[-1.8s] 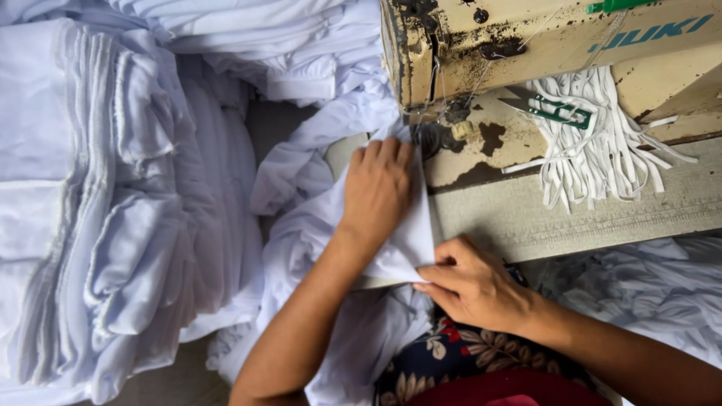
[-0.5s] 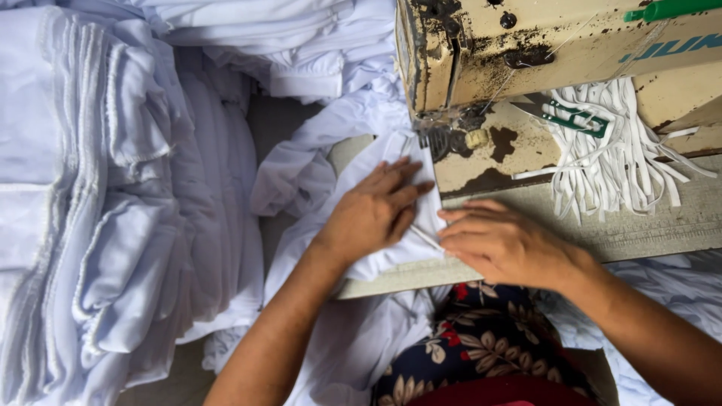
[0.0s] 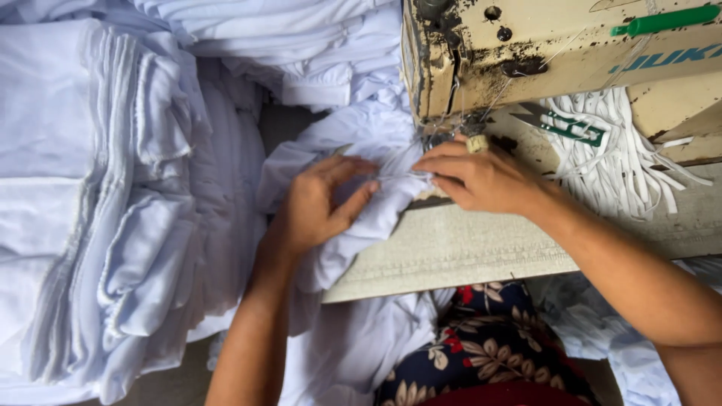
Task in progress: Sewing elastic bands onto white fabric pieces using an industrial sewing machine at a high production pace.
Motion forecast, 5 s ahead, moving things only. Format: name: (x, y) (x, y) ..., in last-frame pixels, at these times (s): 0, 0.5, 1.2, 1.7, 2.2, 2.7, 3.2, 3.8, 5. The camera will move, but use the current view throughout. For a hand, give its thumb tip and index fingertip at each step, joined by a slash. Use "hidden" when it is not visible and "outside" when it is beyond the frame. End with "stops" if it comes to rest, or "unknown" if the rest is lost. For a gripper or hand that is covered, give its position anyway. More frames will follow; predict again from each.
white fabric garment: (361, 203) (366, 222) (366, 240) (367, 202) (354, 192) (371, 227) (386, 238) (376, 197) (390, 195)
left hand: (371, 184)/(375, 173) (430, 184)/(422, 167) (447, 309)/(443, 289) (418, 211)/(431, 192) (376, 199)/(381, 184) (429, 194)/(416, 179) (441, 317)/(466, 276) (420, 218)/(437, 200) (425, 229)/(442, 204)
right hand: (431, 184)/(419, 174) (425, 292)/(430, 281) (461, 288)/(445, 275) (450, 252)/(434, 250) (430, 197)/(417, 180) (429, 291)/(432, 280) (463, 283)/(448, 258) (450, 265)/(435, 258) (450, 290)/(445, 281)

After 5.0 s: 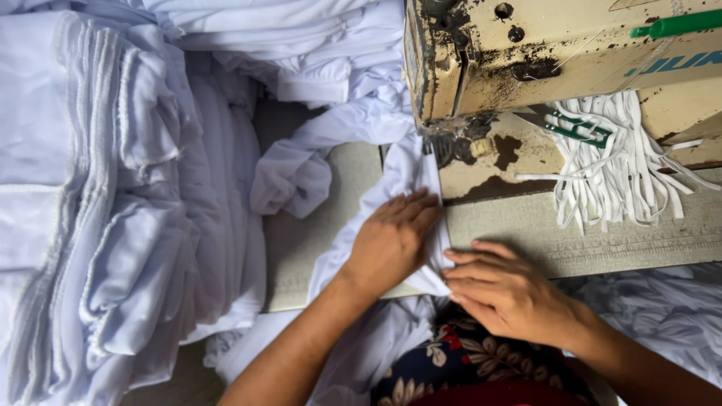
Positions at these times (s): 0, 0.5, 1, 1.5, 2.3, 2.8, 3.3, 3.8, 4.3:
white fabric garment: (389, 197) (366, 193) (386, 192) (364, 177) (355, 153) stops
white fabric garment: hidden hidden hidden hidden (379, 335) (385, 355) (340, 401) outside outside
left hand: (424, 232)/(442, 206) (397, 196)/(409, 186) (437, 245)/(434, 221) (416, 180)/(418, 171) (401, 347)/(395, 336) (409, 344)/(401, 342) outside outside outside
right hand: (450, 295)/(444, 286) (431, 208)/(421, 204) (451, 291)/(439, 283) (435, 216)/(420, 212) (418, 319)/(410, 287) (408, 372)/(397, 323) (436, 350)/(429, 329) outside/(431, 404) outside/(453, 404)

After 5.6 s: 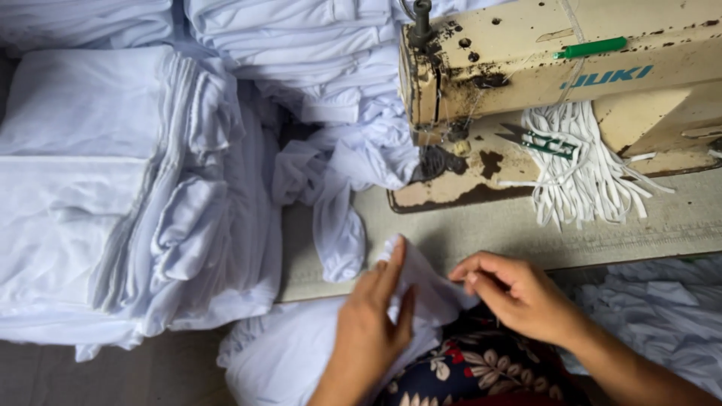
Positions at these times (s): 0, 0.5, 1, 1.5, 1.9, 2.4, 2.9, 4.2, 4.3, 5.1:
white fabric garment: (417, 299) (427, 275) (426, 285) (455, 233) (449, 236) (446, 231) (438, 223) stops
white elastic strip: hidden hidden hidden hidden hidden (539, 127) (490, 196) (463, 258) (453, 264) (456, 227)
left hand: (415, 290)/(406, 251) (433, 260)/(427, 208) (417, 263)/(406, 221) (410, 179)/(410, 174) (403, 161)/(402, 149) (404, 149)/(407, 145) (431, 240)/(436, 202) (397, 247)/(398, 228) (413, 243)/(410, 221) (422, 200)/(424, 194)
right hand: (470, 276)/(454, 274) (429, 262)/(436, 237) (452, 253)/(441, 252) (448, 174)/(460, 168) (442, 160)/(462, 150) (528, 130)/(542, 125) (447, 247)/(435, 244) (454, 234)/(444, 228) (434, 242)/(426, 234) (435, 202)/(431, 198)

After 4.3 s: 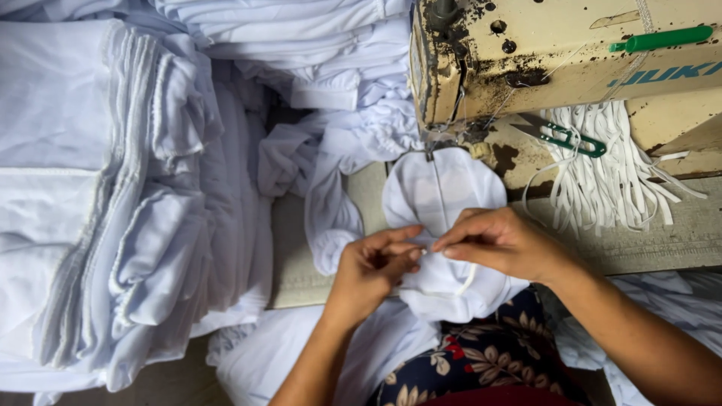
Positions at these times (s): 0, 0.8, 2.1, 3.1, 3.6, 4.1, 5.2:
white fabric garment: (451, 231) (451, 231) (449, 237) (460, 245) (443, 253) (412, 245) (415, 238)
white elastic strip: (467, 280) (471, 236) (438, 202) (465, 177) hidden hidden hidden
green thread snips: (565, 138) (565, 138) (565, 138) (565, 138) (552, 141) (498, 152) (562, 132)
left hand: (422, 254)/(419, 228) (434, 205)/(436, 198) (411, 175)/(424, 167) (467, 195)/(439, 147) (445, 191)/(440, 175) (431, 181)/(434, 168) (378, 291)/(378, 251)
right hand: (446, 255)/(438, 245) (447, 207)/(443, 202) (460, 168)/(441, 169) unknown

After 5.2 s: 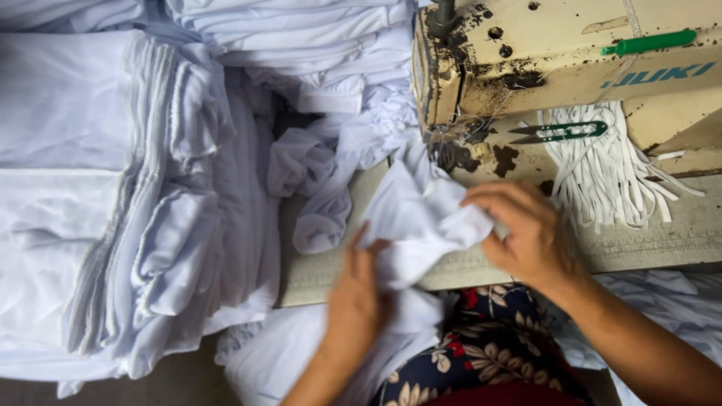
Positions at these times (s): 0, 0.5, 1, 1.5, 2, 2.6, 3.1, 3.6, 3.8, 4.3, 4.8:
white fabric garment: (417, 231) (374, 234) (382, 236) (371, 216) (369, 205) (375, 196) (380, 219) (380, 241) (374, 223) (367, 209) (365, 210)
left hand: (383, 284)/(382, 245) (417, 183)/(419, 176) (444, 315)/(459, 277) (426, 225)/(442, 205) (400, 180)/(411, 158) (410, 250)/(414, 226) (440, 255)/(445, 253) (447, 307)/(463, 284) (442, 257)/(421, 260) (417, 204)/(432, 192) (385, 207)/(384, 190)
right hand: (469, 221)/(465, 206) (435, 285)/(436, 280) (464, 278)/(452, 239) (450, 275)/(437, 269) (439, 204)/(432, 202) (425, 247)/(423, 221) (458, 285)/(460, 285) (471, 281)/(452, 262) (454, 289)/(451, 280) (446, 236)/(435, 234) (432, 218)/(417, 195)

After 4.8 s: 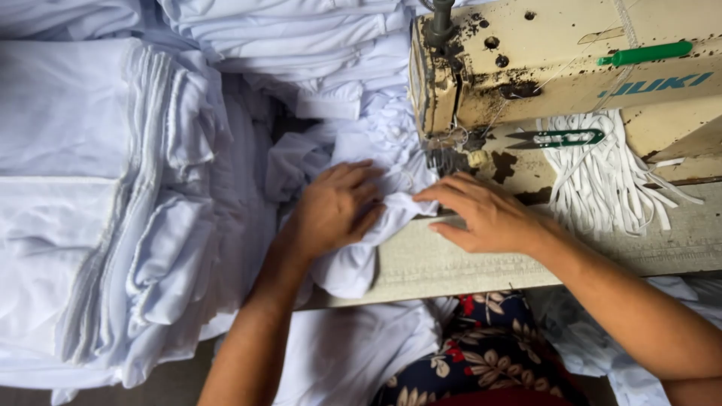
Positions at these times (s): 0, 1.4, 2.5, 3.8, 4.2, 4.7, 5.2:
white fabric garment: (367, 214) (383, 227) (376, 214) (384, 213) (370, 198) (369, 209) (367, 204)
left hand: (386, 213)/(386, 195) (425, 272)/(405, 269) (426, 231)/(440, 215) (431, 239)/(447, 216) (410, 195)/(424, 183) (439, 254)/(426, 242) (426, 229)/(444, 210)
right hand: (433, 224)/(419, 200) (458, 268)/(458, 291) (454, 267)/(438, 260) (453, 301)/(448, 290) (434, 229)/(435, 227) (445, 290)/(439, 285) (450, 269)/(440, 262)

